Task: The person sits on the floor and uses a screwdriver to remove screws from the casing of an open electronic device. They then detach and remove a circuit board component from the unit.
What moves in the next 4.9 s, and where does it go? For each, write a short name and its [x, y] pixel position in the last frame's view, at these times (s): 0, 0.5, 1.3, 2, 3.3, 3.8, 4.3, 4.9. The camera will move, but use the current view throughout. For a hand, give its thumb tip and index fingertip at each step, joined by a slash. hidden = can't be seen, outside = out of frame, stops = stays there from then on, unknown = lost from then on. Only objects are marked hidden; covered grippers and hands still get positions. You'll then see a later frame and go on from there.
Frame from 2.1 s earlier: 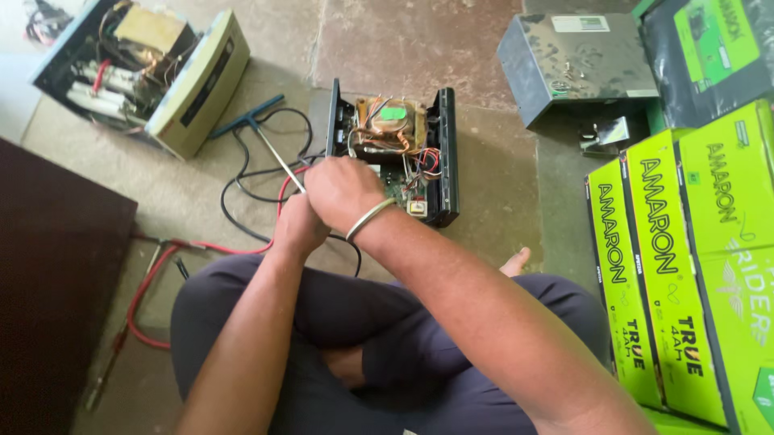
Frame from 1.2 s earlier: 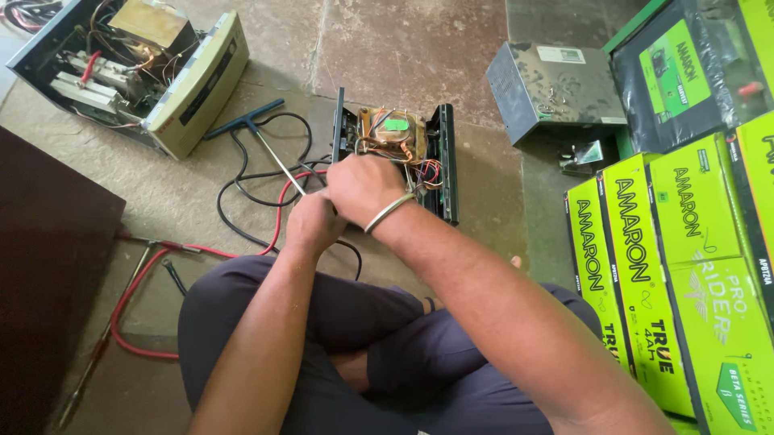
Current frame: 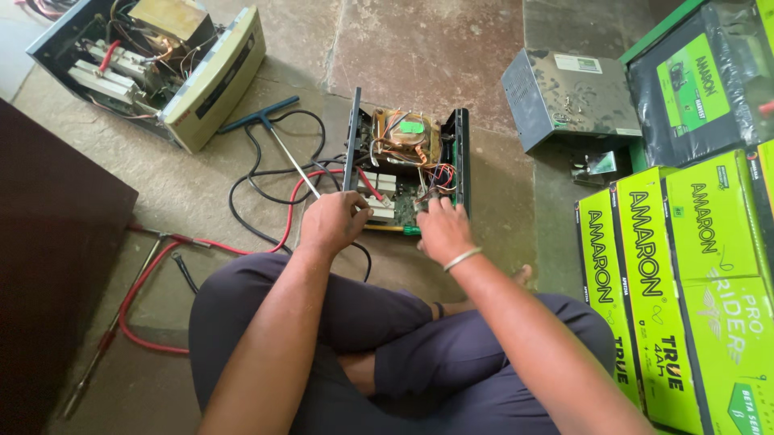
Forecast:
green-handled screwdriver with yellow shaft: [406, 230] [393, 223] [391, 219] [390, 217] [391, 215] [393, 208] stops
left hand: [369, 212]/[363, 208] [372, 234]/[377, 216] [372, 227]/[362, 215] [371, 225]/[367, 214] [370, 226]/[372, 212] [370, 212]/[367, 200] [374, 214]/[369, 204] [377, 220]/[376, 207]
right hand: [424, 241]/[427, 227] [394, 236]/[397, 214] [382, 232]/[378, 199] [382, 231]/[378, 197] [379, 227]/[389, 201] [384, 217]/[385, 188] [389, 214]/[392, 192] [388, 218]/[392, 194]

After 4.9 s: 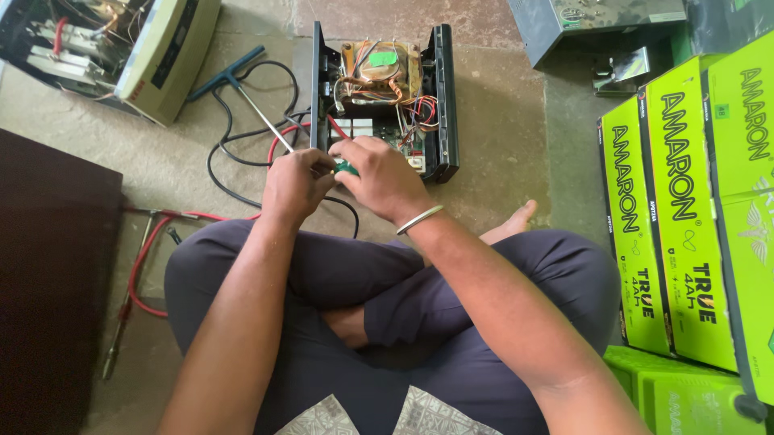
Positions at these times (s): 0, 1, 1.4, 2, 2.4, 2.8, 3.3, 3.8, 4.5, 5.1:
green-handled screwdriver with yellow shaft: [342, 167] [451, 108] [459, 105] [455, 103] [425, 86] [330, 30] [289, 72] [307, 32] [320, 0] [299, 30]
left hand: [335, 179]/[331, 163] [337, 198]/[328, 183] [332, 194]/[324, 184] [330, 195]/[324, 182] [317, 108]/[311, 95] [297, 66]/[303, 61] [306, 115]/[309, 95] [315, 107]/[306, 79] [330, 169]/[311, 128] [319, 124]/[313, 95]
right hand: [333, 176]/[331, 147] [441, 67]/[463, 30] [447, 63]/[471, 26] [443, 68]/[462, 40] [415, 79]/[426, 46] [334, 38]/[339, 8] [285, 87]/[276, 62] [298, 48]/[293, 26] [314, 1]/[311, 2] [294, 48]/[284, 25]

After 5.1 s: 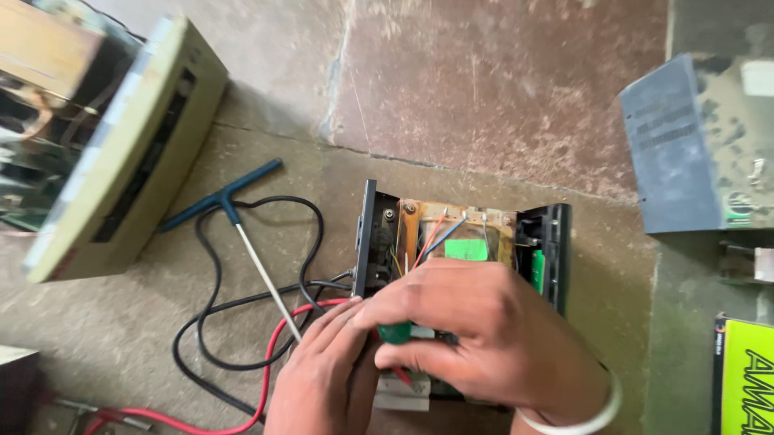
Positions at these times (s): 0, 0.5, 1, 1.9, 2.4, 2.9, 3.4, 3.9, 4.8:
green-handled screwdriver with yellow shaft: [394, 331] [386, 371] [400, 363] [410, 363] [416, 362] [417, 364] [417, 366] stops
left hand: [377, 351]/[374, 305] [363, 362]/[365, 326] [366, 364]/[368, 316] [356, 368]/[361, 316] [349, 365]/[355, 318] stops
right hand: [383, 365]/[371, 321] [382, 402]/[360, 358] [404, 399]/[362, 352] [407, 381]/[364, 353] [415, 379]/[373, 361] [417, 378]/[378, 359] [417, 381]/[391, 374] [406, 375]/[383, 366] [404, 371]/[385, 365]

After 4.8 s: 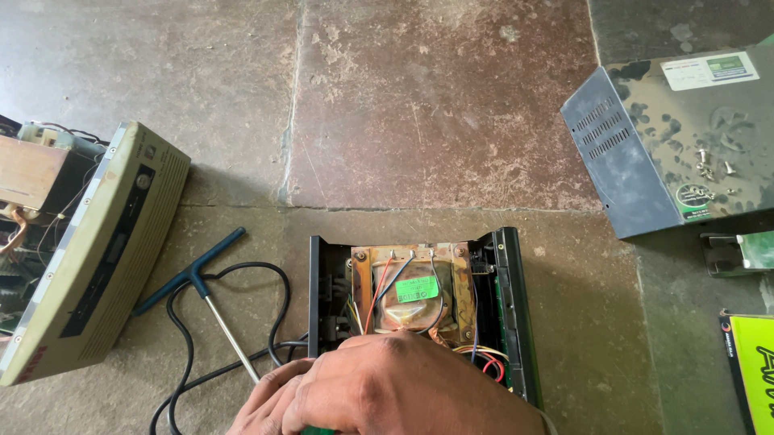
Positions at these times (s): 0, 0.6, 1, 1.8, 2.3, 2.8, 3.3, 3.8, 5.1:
left hand: [321, 422]/[327, 374] [312, 422]/[321, 377] [314, 421]/[323, 376] [314, 421]/[324, 375] [312, 415]/[324, 372] [309, 414]/[313, 372] [309, 418]/[313, 382] [329, 413]/[331, 392] [337, 426]/[325, 391]
right hand: outside/[294, 433] outside outside outside outside outside/[305, 434] outside [307, 414]/[292, 431] [328, 395]/[309, 375]

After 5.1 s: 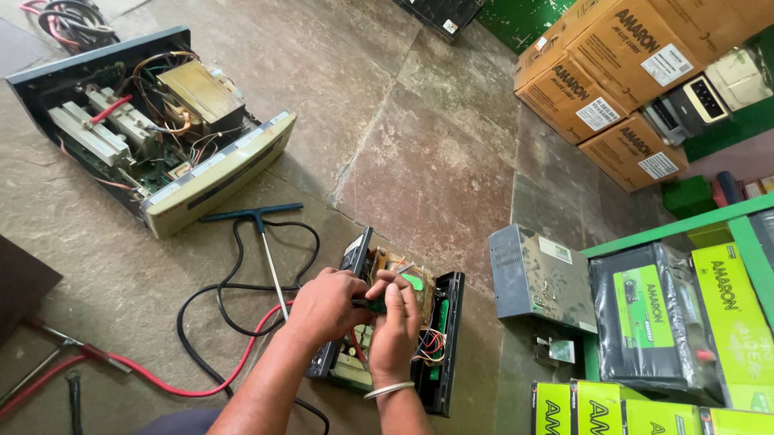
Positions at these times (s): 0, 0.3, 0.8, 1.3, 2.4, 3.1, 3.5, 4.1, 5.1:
left hand: [370, 319]/[365, 300] [372, 317]/[364, 302] [372, 313]/[361, 299] [373, 319]/[364, 300] [373, 314]/[375, 295] [371, 323]/[374, 299] [375, 322]/[376, 300] stops
right hand: [395, 287]/[381, 278] [396, 287]/[380, 286] [390, 291]/[375, 294] [375, 293]/[380, 280] [375, 311]/[393, 292] [382, 308]/[401, 300] [388, 317]/[385, 298] [386, 307]/[398, 294] [381, 317]/[388, 300]

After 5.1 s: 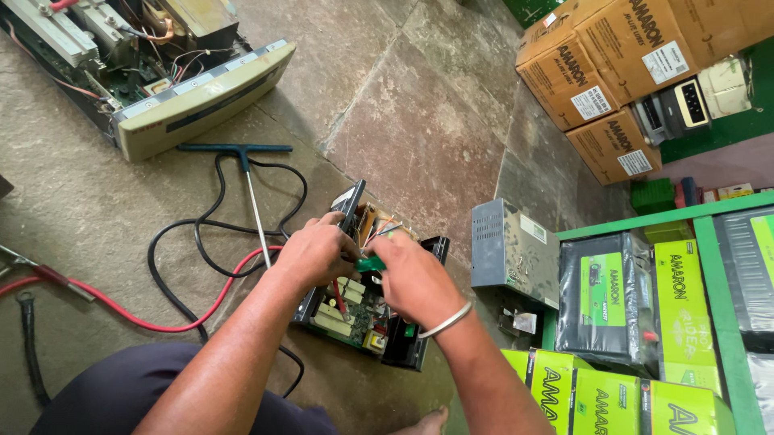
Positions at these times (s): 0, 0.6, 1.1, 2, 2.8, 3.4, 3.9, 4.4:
green-handled screwdriver with yellow shaft: [366, 263] [365, 265] [367, 263] [369, 263] [421, 268] [467, 315] [456, 324] [457, 314]
left hand: [353, 279]/[359, 257] [354, 278]/[359, 257] [353, 278]/[359, 256] [353, 276]/[351, 252] [373, 279]/[376, 249] [382, 334]/[381, 327] [376, 347]/[396, 319] [364, 355]/[383, 324]
right hand: [362, 268]/[371, 253] [366, 271]/[365, 249] [375, 267]/[380, 254] [365, 278]/[363, 236] [457, 275]/[459, 264] [490, 314]/[495, 316] [470, 309]/[472, 314] [459, 300]/[467, 304]

